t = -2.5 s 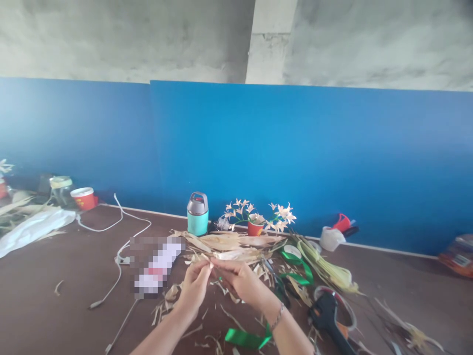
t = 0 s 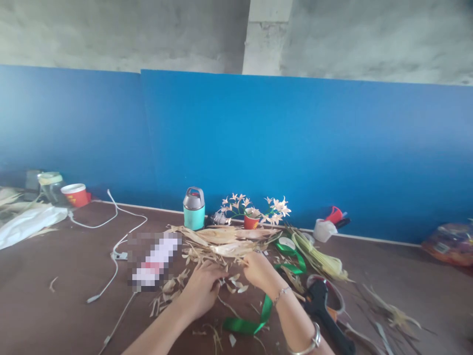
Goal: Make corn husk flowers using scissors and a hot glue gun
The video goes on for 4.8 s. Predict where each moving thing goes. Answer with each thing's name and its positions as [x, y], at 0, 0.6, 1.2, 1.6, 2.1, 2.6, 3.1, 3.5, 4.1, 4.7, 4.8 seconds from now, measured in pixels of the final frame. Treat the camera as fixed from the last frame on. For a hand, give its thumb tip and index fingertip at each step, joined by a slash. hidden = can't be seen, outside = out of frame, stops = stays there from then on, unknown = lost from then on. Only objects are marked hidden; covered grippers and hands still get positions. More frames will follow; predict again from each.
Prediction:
thin wooden stick: hidden hidden hidden hidden [224, 262] [224, 263] [223, 264] [221, 265] [230, 252] [226, 258] [231, 250]
small corn husk petal: hidden hidden hidden [219, 267] [213, 253] [213, 254] [212, 253] [208, 255] [211, 250] [211, 253] [209, 249]
left hand: [215, 285]/[231, 279] [217, 283]/[223, 286] [218, 276]/[219, 280] [213, 268]/[215, 271] [212, 256]/[213, 257] [215, 257]/[217, 270] [211, 258]/[216, 270] [207, 256]/[208, 272] [208, 256]/[210, 271] [207, 258]/[206, 277] [205, 255]/[205, 274]
right hand: [249, 270]/[243, 276] [231, 270]/[225, 271] [232, 268]/[227, 270] [228, 258]/[225, 257] [220, 264]/[211, 254] [220, 265]/[211, 257] [220, 266]/[210, 254] [215, 264]/[206, 254] [229, 257]/[223, 241] [227, 261]/[214, 250] [230, 255]/[221, 244]

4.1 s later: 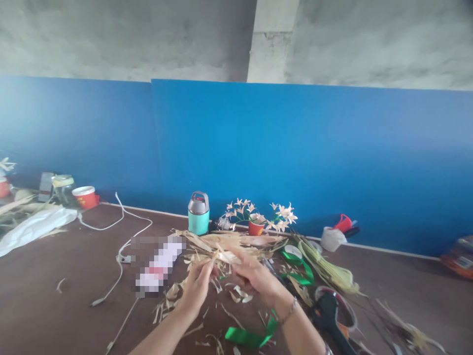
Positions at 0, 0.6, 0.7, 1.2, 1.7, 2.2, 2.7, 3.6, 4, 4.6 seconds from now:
thin wooden stick: [235, 259] [231, 265] [235, 257] [225, 271] [223, 270] [234, 255] [224, 270] [227, 271] [223, 268] [237, 253]
right hand: [234, 264]/[227, 247] [232, 268]/[219, 256] [235, 262]/[226, 250] [219, 273]/[210, 262] [231, 282]/[211, 257] [236, 259]/[229, 244] [227, 275]/[211, 259] [222, 271]/[213, 261] [228, 281]/[210, 256] [231, 257]/[229, 262]

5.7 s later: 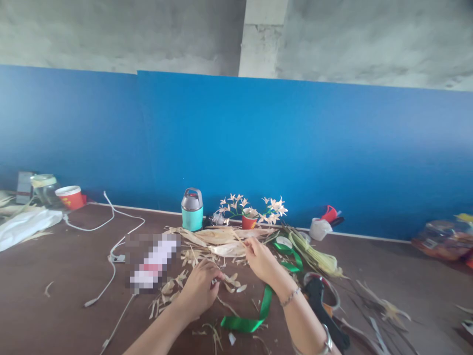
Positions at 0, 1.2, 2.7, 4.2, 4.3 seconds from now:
thin wooden stick: [247, 248] [258, 287] [254, 284] stops
narrow corn husk strip: hidden [194, 248] [224, 272] stops
left hand: [213, 283]/[225, 283] [197, 247]/[199, 251] [221, 276]/[223, 280] [227, 273]/[224, 284] [227, 272]/[221, 283]
right hand: [250, 249]/[242, 247] [259, 276]/[255, 278] [244, 285]/[240, 279] [236, 284]/[238, 290] [235, 286]/[237, 291]

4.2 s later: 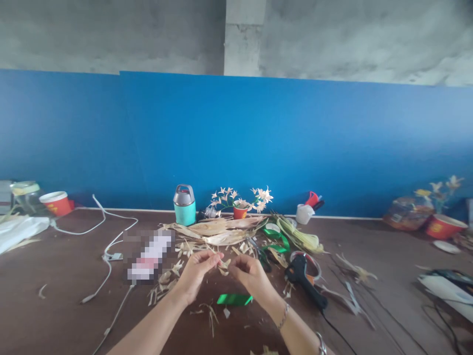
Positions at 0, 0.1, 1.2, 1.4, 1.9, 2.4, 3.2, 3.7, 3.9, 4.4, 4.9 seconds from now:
narrow corn husk strip: [217, 256] [216, 255] [228, 266] [229, 265] [233, 268] [228, 267] stops
left hand: [220, 257]/[218, 267] [220, 256]/[215, 267] [226, 274]/[227, 271] [224, 272]/[228, 273] [228, 271]/[240, 269] [224, 270]/[226, 273] [224, 267]/[228, 268] [224, 265]/[225, 270] [224, 267]/[224, 272] [223, 267]/[221, 272] [219, 270]/[219, 273]
right hand: [229, 267]/[231, 272] [229, 268]/[231, 273] [232, 268]/[232, 273] [230, 267]/[233, 273] [230, 272]/[233, 278] [227, 271]/[231, 271] [230, 262]/[233, 272] [232, 268]/[227, 263] [233, 270]/[225, 265] [232, 265]/[233, 274] [235, 265]/[234, 273]

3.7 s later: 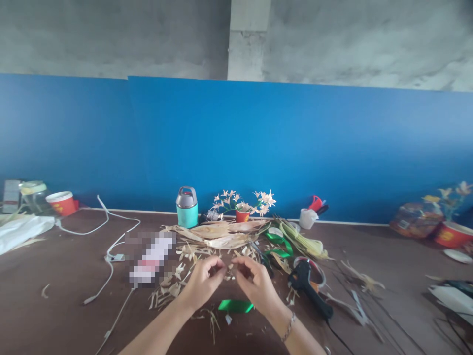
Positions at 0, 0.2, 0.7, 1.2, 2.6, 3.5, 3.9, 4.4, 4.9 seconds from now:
left hand: [226, 269]/[227, 275] [226, 272]/[226, 277] [224, 271]/[223, 277] [221, 274]/[221, 277] [227, 272]/[229, 272] [227, 272]/[228, 281] [225, 270]/[227, 277] [225, 270]/[224, 284] [224, 266]/[227, 272]
right hand: [234, 273]/[229, 268] [235, 275]/[227, 270] [234, 270]/[235, 279] [237, 270]/[236, 278] [238, 268]/[236, 274] [234, 271]/[234, 277] [237, 270]/[233, 268] [235, 273]/[235, 281] [241, 266]/[239, 273]

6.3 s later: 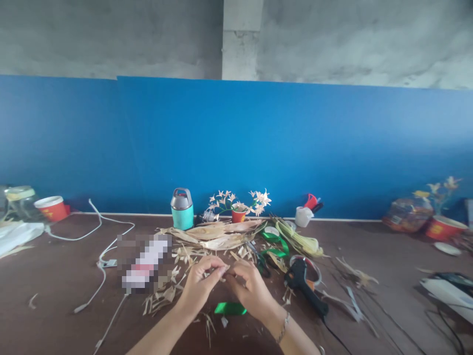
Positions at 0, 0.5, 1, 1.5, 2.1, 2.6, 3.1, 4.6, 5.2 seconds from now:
narrow corn husk strip: [226, 270] [225, 262] [226, 267] [225, 270] [228, 270] [230, 273] [228, 271] [228, 269] [236, 260]
left hand: [224, 267]/[225, 275] [222, 264]/[220, 273] [228, 268]/[225, 281] [228, 269]/[227, 287] [230, 274]/[226, 291] [229, 276]/[227, 289] [229, 274]/[231, 283] [229, 274]/[231, 283] [237, 262]/[237, 273]
right hand: [228, 275]/[226, 285] [234, 267]/[229, 264] [244, 260]/[240, 267] [231, 274]/[225, 275] [235, 267]/[234, 277] [236, 267]/[240, 284] [233, 269]/[234, 280] [233, 268]/[233, 277] [279, 260]/[284, 264]

